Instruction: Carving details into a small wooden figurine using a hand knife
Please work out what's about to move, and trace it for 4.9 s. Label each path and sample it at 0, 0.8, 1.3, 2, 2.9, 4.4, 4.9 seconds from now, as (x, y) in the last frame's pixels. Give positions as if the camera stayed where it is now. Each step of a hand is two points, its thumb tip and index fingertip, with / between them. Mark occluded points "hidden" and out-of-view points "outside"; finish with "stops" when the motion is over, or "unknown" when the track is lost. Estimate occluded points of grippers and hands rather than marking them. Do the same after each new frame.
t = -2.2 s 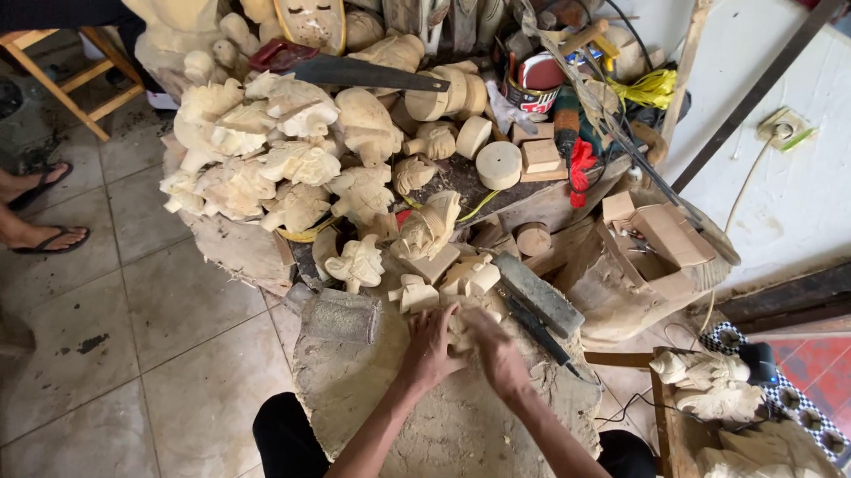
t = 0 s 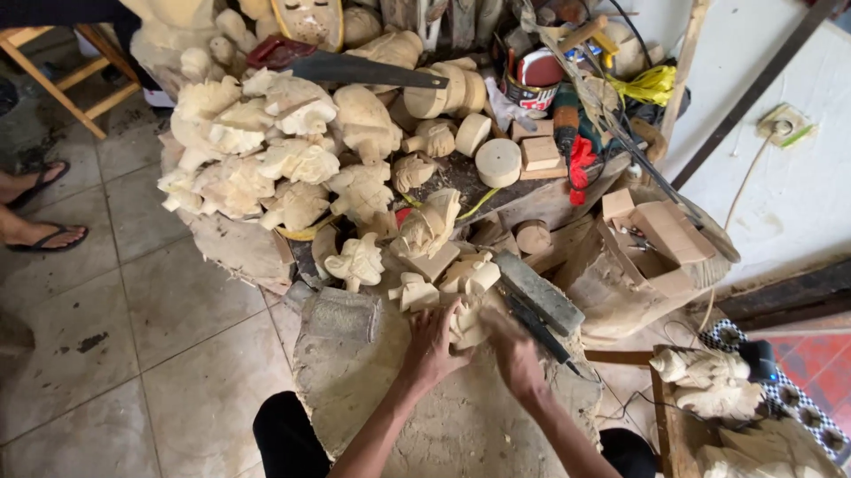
right hand: (482, 330)/(473, 319) (470, 326)/(460, 312) (478, 332)/(454, 312) (498, 325)/(489, 312) (485, 326)/(476, 312) (485, 325)/(467, 313) (483, 331)/(464, 319)

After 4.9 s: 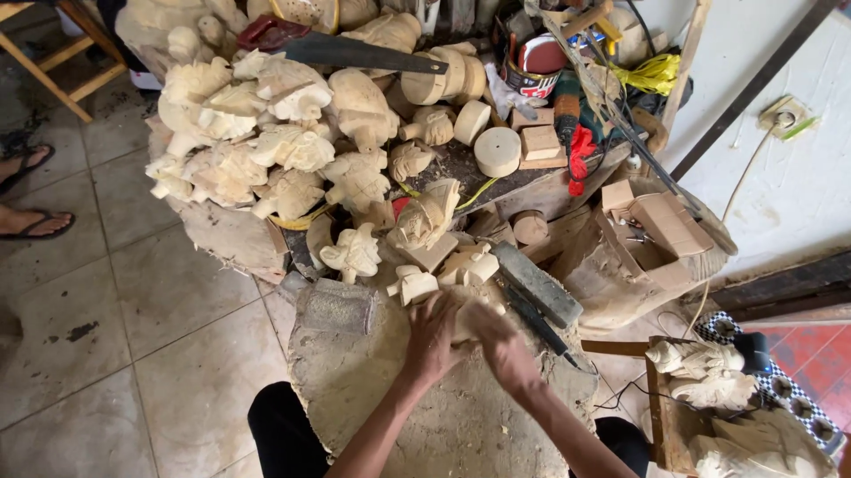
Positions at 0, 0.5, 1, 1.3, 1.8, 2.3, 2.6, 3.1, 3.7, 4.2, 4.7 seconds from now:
left hand: (473, 347)/(459, 307) (474, 347)/(457, 300) (473, 345)/(456, 311) (473, 340)/(456, 310) (470, 341)/(454, 307) (454, 339)/(456, 295) (485, 356)/(450, 288) (457, 363)/(462, 296) (471, 348)/(453, 301) stops
right hand: (482, 325)/(462, 312) (494, 325)/(483, 301) (490, 313)/(478, 296) (466, 328)/(451, 313) (476, 325)/(460, 308) (489, 327)/(480, 313) (489, 334)/(481, 318) (493, 325)/(483, 309) (476, 329)/(463, 307) (471, 326)/(460, 306) (471, 331)/(458, 314)

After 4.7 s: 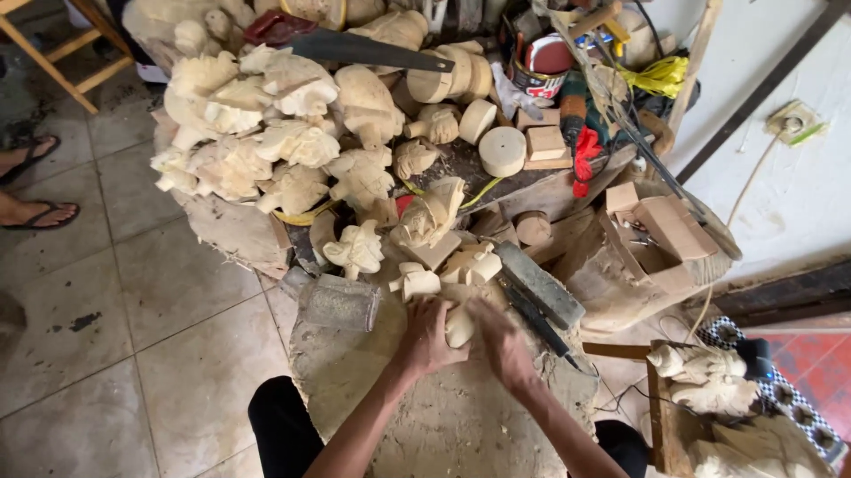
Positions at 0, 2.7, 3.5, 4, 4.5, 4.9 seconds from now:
left hand: (469, 349)/(455, 305) (469, 345)/(455, 310) (471, 350)/(458, 308) (453, 316)/(449, 316) (473, 347)/(449, 302) (475, 350)/(446, 297)
right hand: (474, 330)/(461, 313) (476, 325)/(465, 308) (469, 339)/(455, 325) (497, 315)/(486, 298) (476, 324)/(465, 308) (473, 335)/(453, 312)

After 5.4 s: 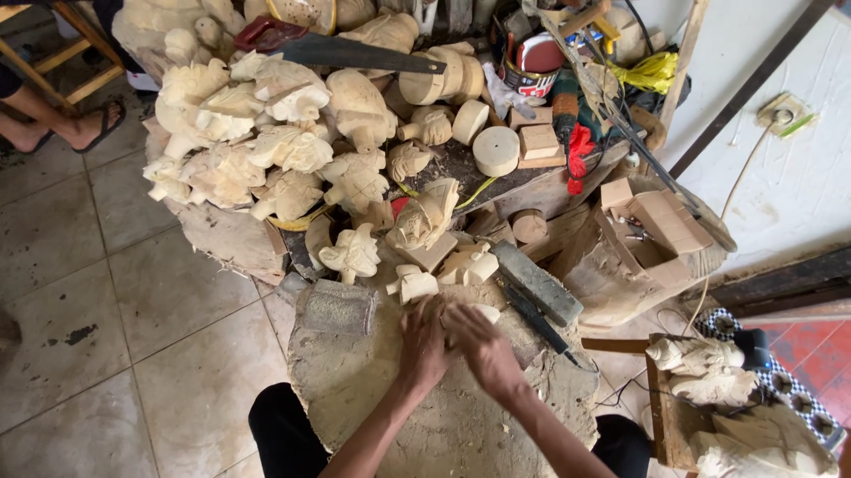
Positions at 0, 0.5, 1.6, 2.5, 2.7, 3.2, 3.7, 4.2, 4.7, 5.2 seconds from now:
left hand: (472, 341)/(444, 301) (474, 347)/(445, 296) (472, 341)/(450, 300) (476, 346)/(435, 290) (477, 346)/(429, 288) (475, 345)/(450, 294) (471, 347)/(442, 287) (475, 343)/(439, 291) (470, 339)/(442, 291) (480, 355)/(453, 302)
right hand: (461, 331)/(447, 314) (477, 327)/(462, 312) (471, 323)/(456, 307) (462, 321)/(452, 309) (460, 323)/(447, 306) (481, 331)/(472, 320) (468, 319)/(455, 306) (473, 324)/(458, 307) (469, 338)/(452, 316) (497, 315)/(489, 299)

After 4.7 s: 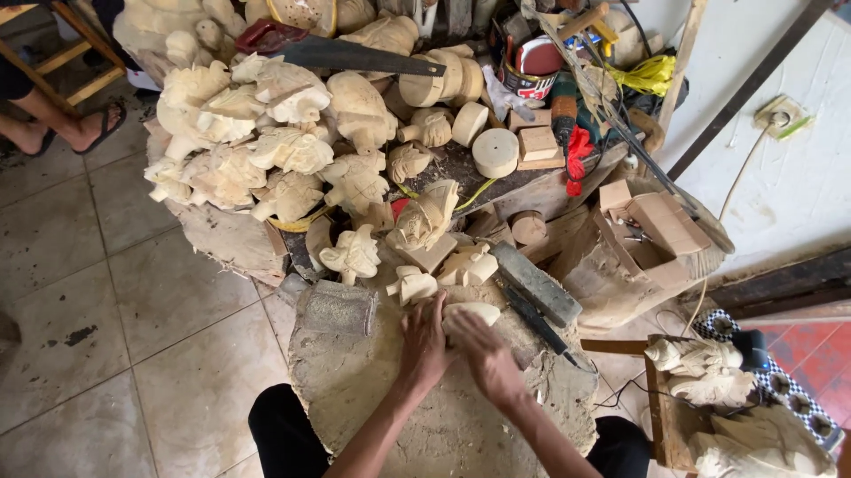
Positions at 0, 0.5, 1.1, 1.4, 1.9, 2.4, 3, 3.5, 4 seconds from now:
left hand: (468, 341)/(440, 294) (478, 358)/(451, 305) (466, 343)/(446, 298) (460, 345)/(445, 296) (473, 342)/(445, 292) (471, 334)/(443, 291) (470, 337)/(446, 296) stops
right hand: (467, 341)/(450, 319) (496, 318)/(488, 302) (462, 329)/(452, 311) (472, 313)/(464, 300) (480, 326)/(469, 323) (467, 303)/(486, 314) (477, 324)/(467, 314) (473, 320)/(458, 300) (481, 320)/(474, 298)

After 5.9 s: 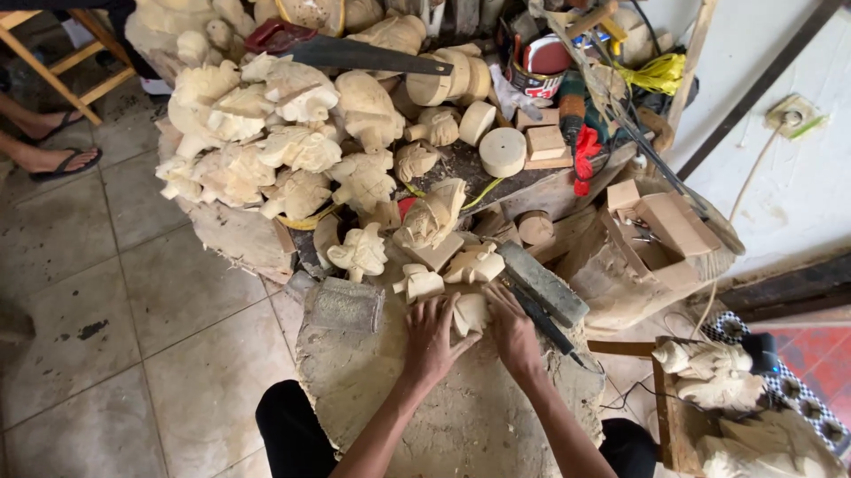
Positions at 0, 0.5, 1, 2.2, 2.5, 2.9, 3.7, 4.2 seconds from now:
right hand: (510, 303)/(488, 321) (485, 313)/(476, 300) (480, 319)/(464, 307) (489, 317)/(479, 299) (483, 311)/(479, 293) (474, 316)/(459, 299) (479, 319)/(465, 298) (474, 320)/(470, 293)

